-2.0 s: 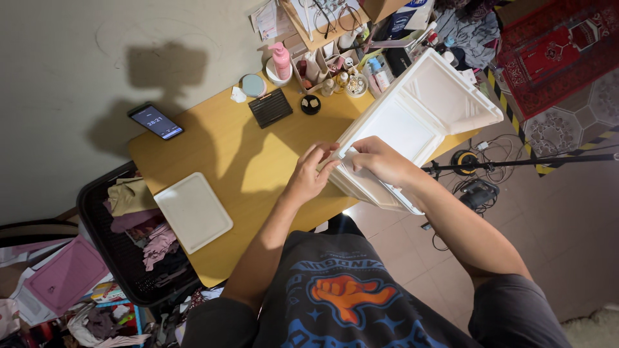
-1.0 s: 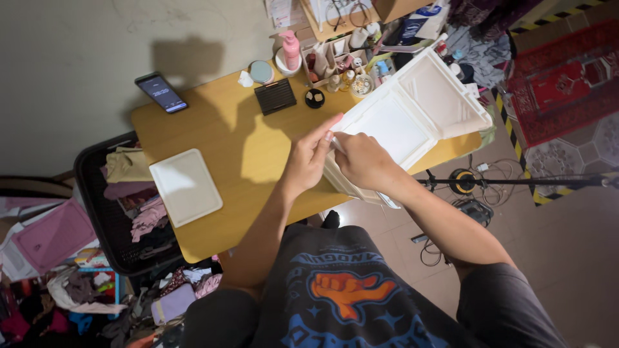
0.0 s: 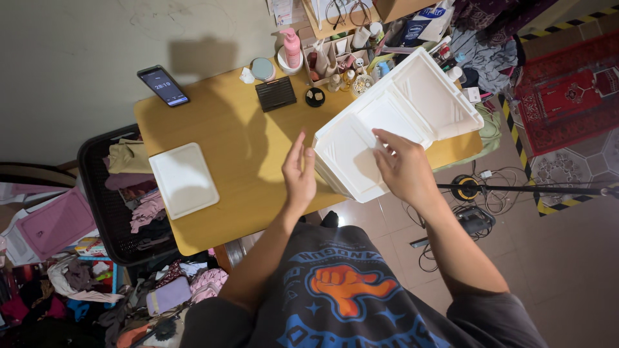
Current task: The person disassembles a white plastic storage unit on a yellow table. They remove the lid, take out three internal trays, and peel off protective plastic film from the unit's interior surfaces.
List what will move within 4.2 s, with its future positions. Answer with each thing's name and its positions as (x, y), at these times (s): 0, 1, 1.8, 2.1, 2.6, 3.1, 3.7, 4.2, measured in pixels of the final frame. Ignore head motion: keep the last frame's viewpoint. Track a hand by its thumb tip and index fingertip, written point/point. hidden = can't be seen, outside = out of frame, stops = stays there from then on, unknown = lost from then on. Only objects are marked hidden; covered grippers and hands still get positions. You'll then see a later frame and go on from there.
white plastic storage unit: (392, 128) (388, 124) (380, 118) (379, 116) (367, 127) (358, 139) (368, 140) (366, 134)
left hand: (310, 149)/(304, 132) (331, 156)/(306, 134) (338, 166)/(306, 152) (348, 171)/(320, 156) (325, 158)/(307, 139) (310, 144)/(300, 125) (381, 151)/(377, 129) (433, 116)/(423, 104)
right hand: (376, 154)/(375, 132) (371, 157)/(371, 137) (421, 149)/(437, 134) (418, 139)/(423, 120) (413, 160)/(410, 159) (390, 188)/(389, 189) (425, 176)/(423, 164) (451, 117)/(444, 107)

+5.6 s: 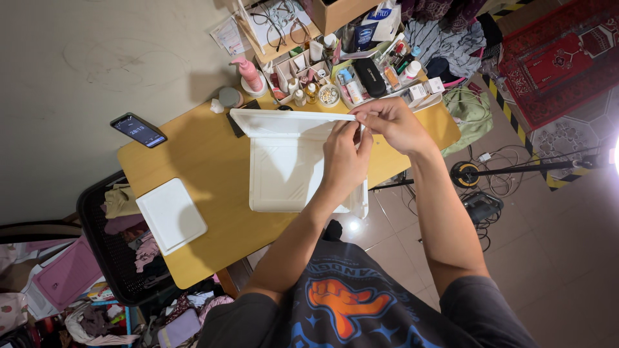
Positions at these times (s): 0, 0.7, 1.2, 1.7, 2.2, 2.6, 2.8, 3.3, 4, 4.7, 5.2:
white plastic storage unit: (305, 160) (311, 160) (316, 159) (341, 164) (344, 160) (352, 158) (352, 159) (351, 161) (348, 159) (341, 167) (340, 169)
left hand: (368, 130)/(364, 124) (350, 128)/(349, 114) (334, 120)/(335, 119) (336, 120)/(341, 114) (355, 114)/(354, 107) (376, 110)/(371, 111) (376, 109)/(374, 108) (374, 111)/(374, 107) (372, 101)/(366, 109) (369, 107)/(365, 108) (332, 122)/(335, 118)
right hand: (361, 117)/(353, 116) (368, 153)/(377, 145) (374, 159)/(378, 157) (395, 130)/(397, 125) (393, 122)/(393, 109) (383, 114)/(387, 102) (382, 114)/(389, 103) (380, 113)/(386, 111) (379, 119)/(381, 107) (373, 137)/(377, 120) (360, 178)/(359, 160)

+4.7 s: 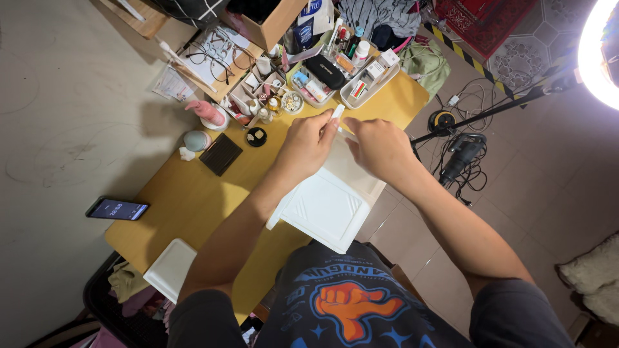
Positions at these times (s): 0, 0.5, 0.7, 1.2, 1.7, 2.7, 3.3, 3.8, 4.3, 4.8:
white plastic storage unit: (331, 189) (331, 191) (329, 191) (319, 188) (318, 187) (321, 177) (320, 190) (316, 193) (314, 203) (317, 208)
left hand: (337, 121)/(333, 121) (306, 148)/(307, 139) (283, 156)/(294, 148) (236, 196)/(250, 173) (248, 223)/(242, 199) (283, 225)/(275, 202) (293, 237)/(277, 211) (288, 244)/(265, 226) (247, 251)/(224, 236) (271, 256)/(252, 238)
right hand: (351, 144)/(349, 126) (353, 190)/(346, 174) (340, 202)/(335, 185) (325, 209)/(320, 190) (324, 187)/(321, 163) (373, 141)/(369, 126) (367, 146)/(361, 126) (341, 149)/(324, 133) (321, 124)/(309, 98) (337, 147)/(325, 121)

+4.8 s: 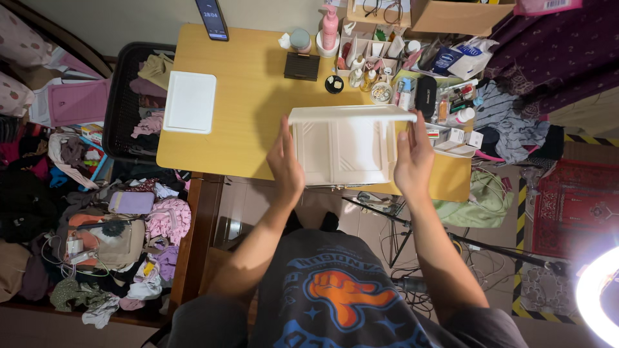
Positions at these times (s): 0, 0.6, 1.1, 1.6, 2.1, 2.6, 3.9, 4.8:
white plastic storage unit: (346, 147) (345, 147) (345, 150) (356, 142) (360, 140) (361, 142) (348, 136) (350, 148)
left hand: (286, 133)/(286, 115) (292, 178)/(292, 160) (292, 172)/(292, 157) (297, 150)/(300, 138) (307, 135)/(312, 123) (310, 131)/(313, 120) (293, 129)/(299, 122) (283, 144)/(292, 140)
right hand: (403, 133)/(416, 112) (390, 167)/(401, 152) (392, 171)/(400, 157) (395, 175)/(407, 161) (394, 182)/(408, 172) (402, 183)/(408, 172) (359, 174)/(393, 155) (301, 165)/(301, 135)

